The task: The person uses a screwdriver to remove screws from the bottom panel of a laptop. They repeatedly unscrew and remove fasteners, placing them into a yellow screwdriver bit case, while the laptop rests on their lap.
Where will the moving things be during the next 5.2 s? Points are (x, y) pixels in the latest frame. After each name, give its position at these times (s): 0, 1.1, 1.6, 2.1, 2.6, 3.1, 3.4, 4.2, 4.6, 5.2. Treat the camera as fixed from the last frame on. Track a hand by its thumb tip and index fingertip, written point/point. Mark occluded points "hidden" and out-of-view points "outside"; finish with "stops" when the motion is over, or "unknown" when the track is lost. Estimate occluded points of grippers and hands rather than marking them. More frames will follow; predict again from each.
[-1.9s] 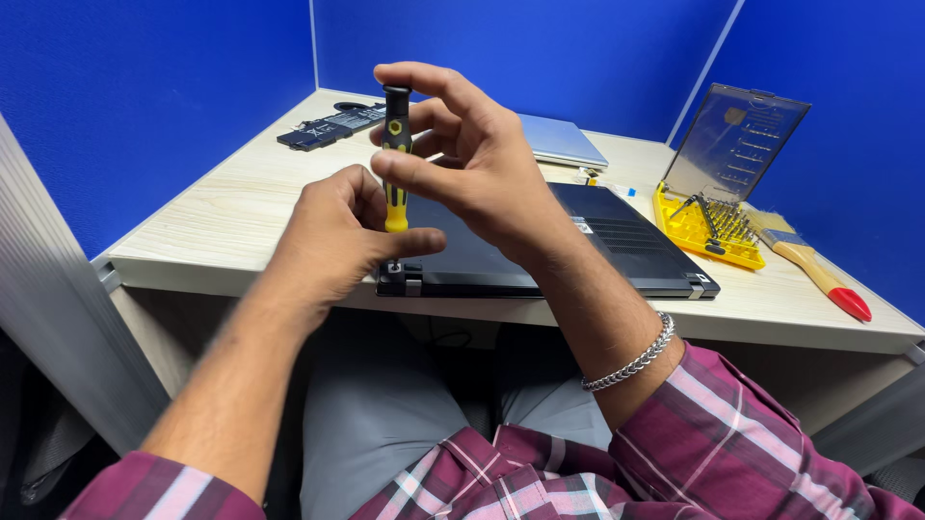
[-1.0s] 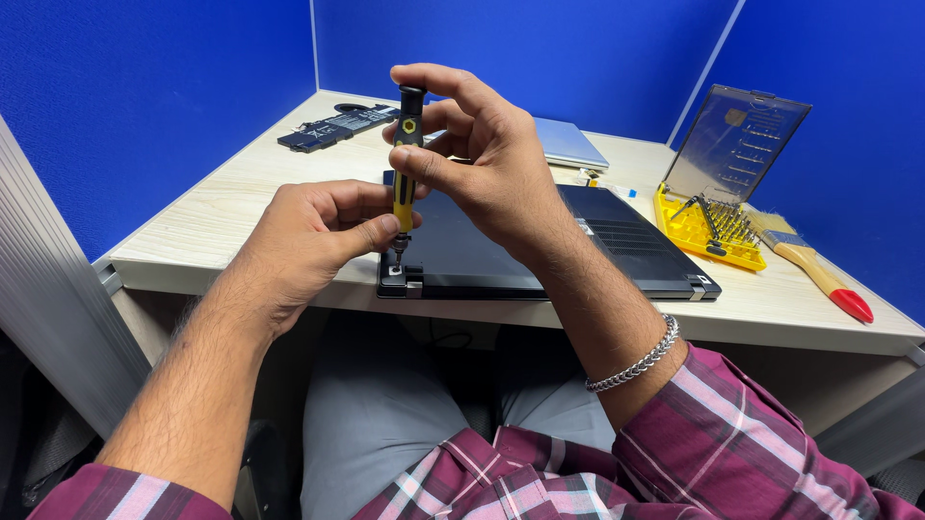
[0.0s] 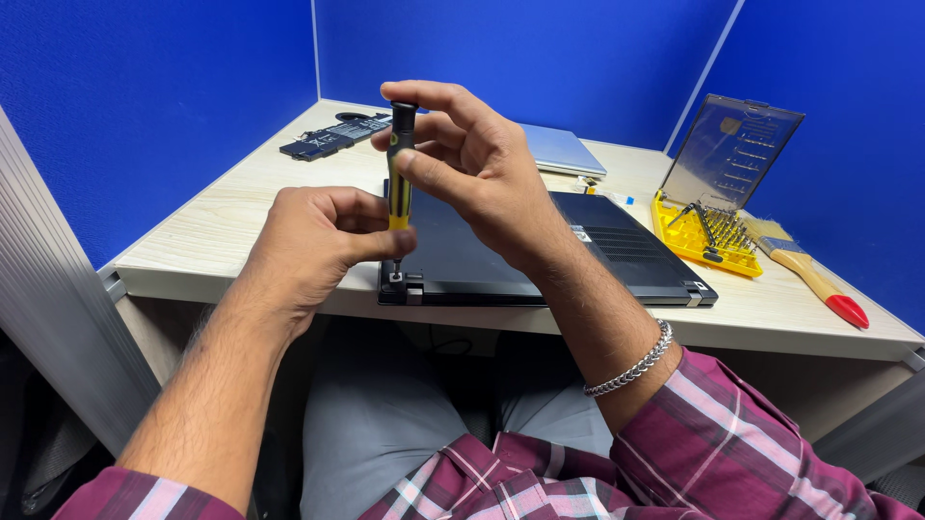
black and yellow screwdriver: (400, 188) (401, 187) (400, 187) (396, 187) (400, 189) (411, 179) (423, 192) (446, 195) stops
left hand: (412, 241)/(407, 223) (399, 248)/(408, 204) (413, 266)/(390, 205) (405, 269)/(371, 207) (407, 262)/(402, 197) (389, 280)/(390, 255) (378, 290)/(383, 265) (363, 267)/(370, 258) (374, 265)/(379, 254) (375, 262)/(380, 258)
right hand: (398, 164)/(389, 87) (390, 156)/(387, 93) (389, 142)/(386, 88) (377, 159)/(379, 92) (385, 161)/(388, 91) (408, 145)/(417, 80) (424, 152)/(438, 106) (424, 192)/(483, 140) (416, 200)/(477, 136) (418, 198)/(482, 138)

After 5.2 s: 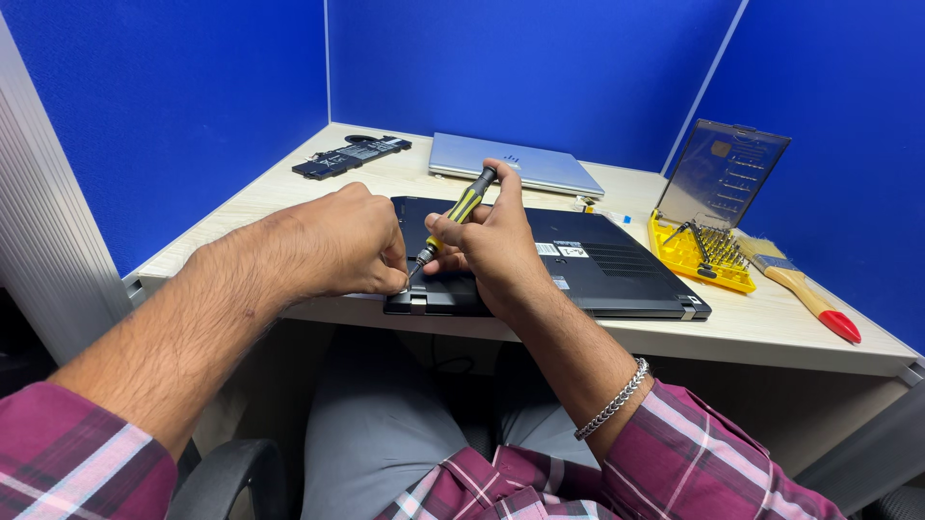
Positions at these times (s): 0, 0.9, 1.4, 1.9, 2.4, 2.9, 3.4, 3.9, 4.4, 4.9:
black and yellow screwdriver: (455, 218) (458, 217) (462, 214) (443, 219) (596, 177) (443, 218) (436, 225) (440, 226) (449, 222) (451, 219)
left hand: (391, 280)/(394, 276) (391, 292)/(381, 272) (403, 277)/(402, 271) (390, 293)/(386, 292) (378, 293)/(386, 289) (390, 294)/(390, 291) (385, 291)/(386, 287) (378, 289)/(378, 293) (384, 285)/(370, 288) (389, 296)/(356, 285)
right hand: (431, 220)/(491, 164) (438, 218)/(501, 163) (440, 213)/(501, 161) (419, 225)/(478, 157) (571, 177)/(638, 128) (417, 221)/(481, 146) (410, 226)/(466, 167) (411, 228)/(469, 169) (423, 220)/(485, 167) (426, 218)/(491, 166)

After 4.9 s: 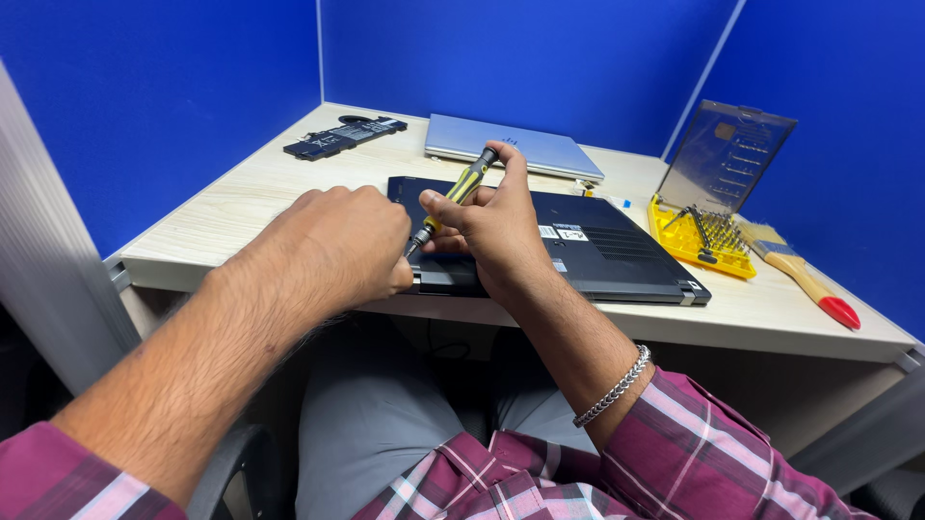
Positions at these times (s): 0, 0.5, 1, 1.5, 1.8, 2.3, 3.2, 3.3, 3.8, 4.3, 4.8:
black and yellow screwdriver: (452, 199) (444, 186) (434, 185) (411, 181) (413, 183) (394, 181) (405, 184) stops
left hand: (390, 275)/(356, 263) (365, 252)/(377, 254) (384, 262)/(385, 259) (396, 252)/(416, 248) (403, 263)/(393, 251) (388, 212)/(416, 203) (403, 216)/(429, 207) (408, 222)/(416, 198) (428, 236)/(394, 179) (414, 215)/(415, 166) (416, 188)/(398, 139)
right hand: (428, 197)/(493, 146) (421, 189)/(490, 114) (406, 200)/(467, 97) (404, 202)/(426, 125) (399, 197)/(394, 174) (397, 189)/(401, 146) (396, 172)/(413, 86) (396, 170)/(409, 87) (408, 138)/(405, 92) (410, 136)/(415, 104) (412, 120)/(411, 105)

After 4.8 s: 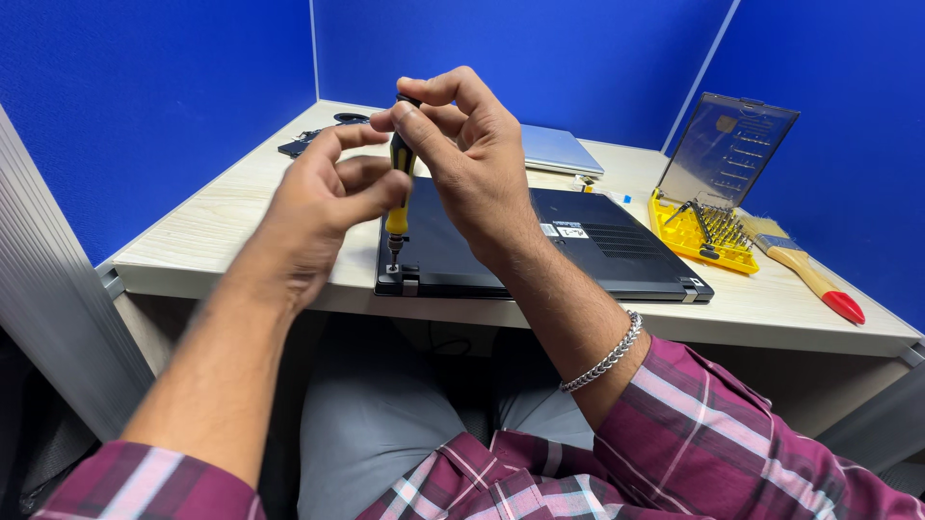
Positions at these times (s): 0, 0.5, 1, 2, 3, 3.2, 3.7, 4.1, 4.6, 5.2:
black and yellow screwdriver: (400, 182) (400, 182) (401, 183) (397, 179) (409, 178) (411, 177) (413, 176) (444, 171) (447, 185) (431, 189)
left hand: (408, 182)/(390, 132) (421, 216)/(370, 160) (415, 218)/(392, 152) (405, 215)/(408, 184) (413, 209)/(417, 178) (414, 205)/(416, 176) (414, 209)/(419, 173) (367, 241)/(370, 228) (369, 262)/(370, 250) (369, 269)/(369, 253)
right hand: (403, 112)/(402, 96) (397, 112)/(400, 97) (398, 112)/(398, 94) (388, 166)/(396, 86) (407, 158)/(421, 88) (409, 156)/(426, 87) (411, 154)/(430, 86) (449, 150)/(480, 105) (454, 162)/(484, 139) (431, 166)/(465, 126)

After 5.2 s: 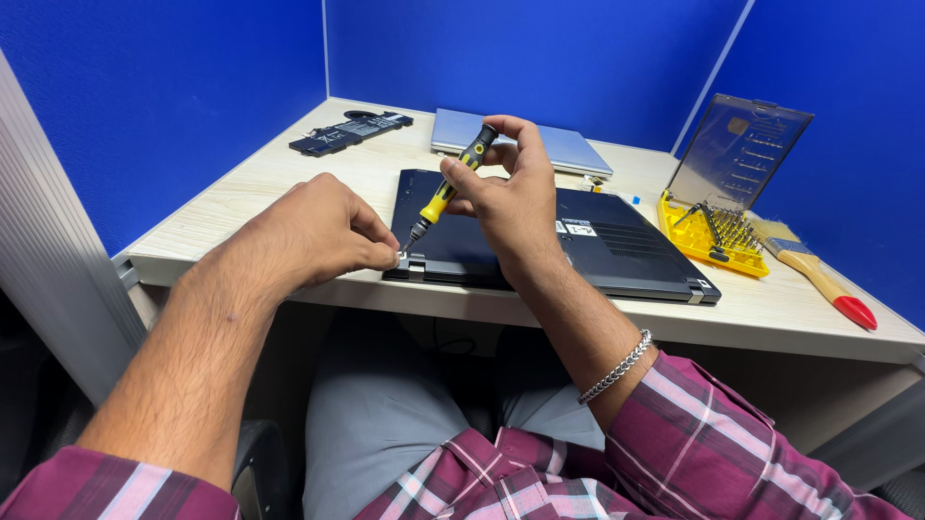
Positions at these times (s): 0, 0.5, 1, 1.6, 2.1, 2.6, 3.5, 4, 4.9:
black and yellow screwdriver: (449, 186) (458, 185) (458, 187) (462, 187) (462, 188) (461, 189) (461, 190) (461, 188) (408, 174)
left hand: (387, 266)/(387, 250) (387, 254)/(393, 248) (398, 260)/(398, 244) (401, 258)/(390, 245) (412, 268)/(395, 238) (401, 258)/(388, 243) (401, 250)/(387, 263) (392, 261)/(390, 246) (379, 270)/(381, 251)
right hand: (450, 163)/(484, 123) (458, 160)/(492, 128) (457, 163)/(490, 136) (462, 163)/(496, 137) (463, 166)/(497, 138) (464, 163)/(498, 139) (461, 165)/(495, 140) (468, 164)/(497, 135) (405, 155)/(421, 73)

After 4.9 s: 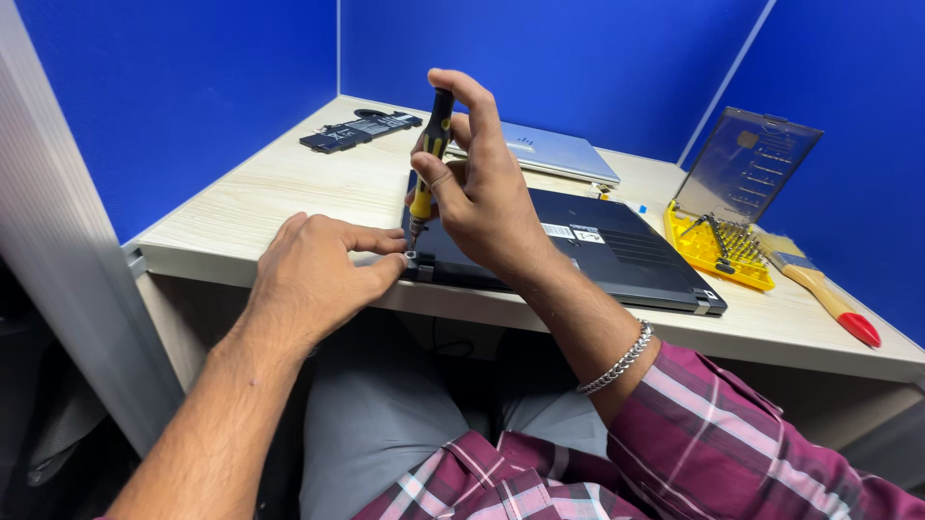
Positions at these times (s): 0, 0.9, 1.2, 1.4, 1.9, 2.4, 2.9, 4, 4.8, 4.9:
black and yellow screwdriver: (428, 170) (451, 180) (454, 180) (453, 174) (452, 174) (454, 174) (460, 181) (477, 176) stops
left hand: (394, 263)/(395, 245) (399, 259)/(398, 258) (398, 259)/(400, 260) (399, 253)/(400, 255) (402, 255)/(402, 250) (403, 258)/(400, 255) (403, 256)/(398, 254) (397, 251)/(406, 243) (411, 256)/(407, 244) (409, 253)/(393, 240)
right hand: (426, 152)/(447, 73) (432, 191)/(499, 103) (433, 193)/(501, 105) (430, 195)/(498, 92) (422, 194)/(490, 89) (427, 193)/(496, 92) (435, 193)/(504, 101) (456, 181)/(530, 115) (459, 185)/(534, 119) (459, 186)/(535, 120)

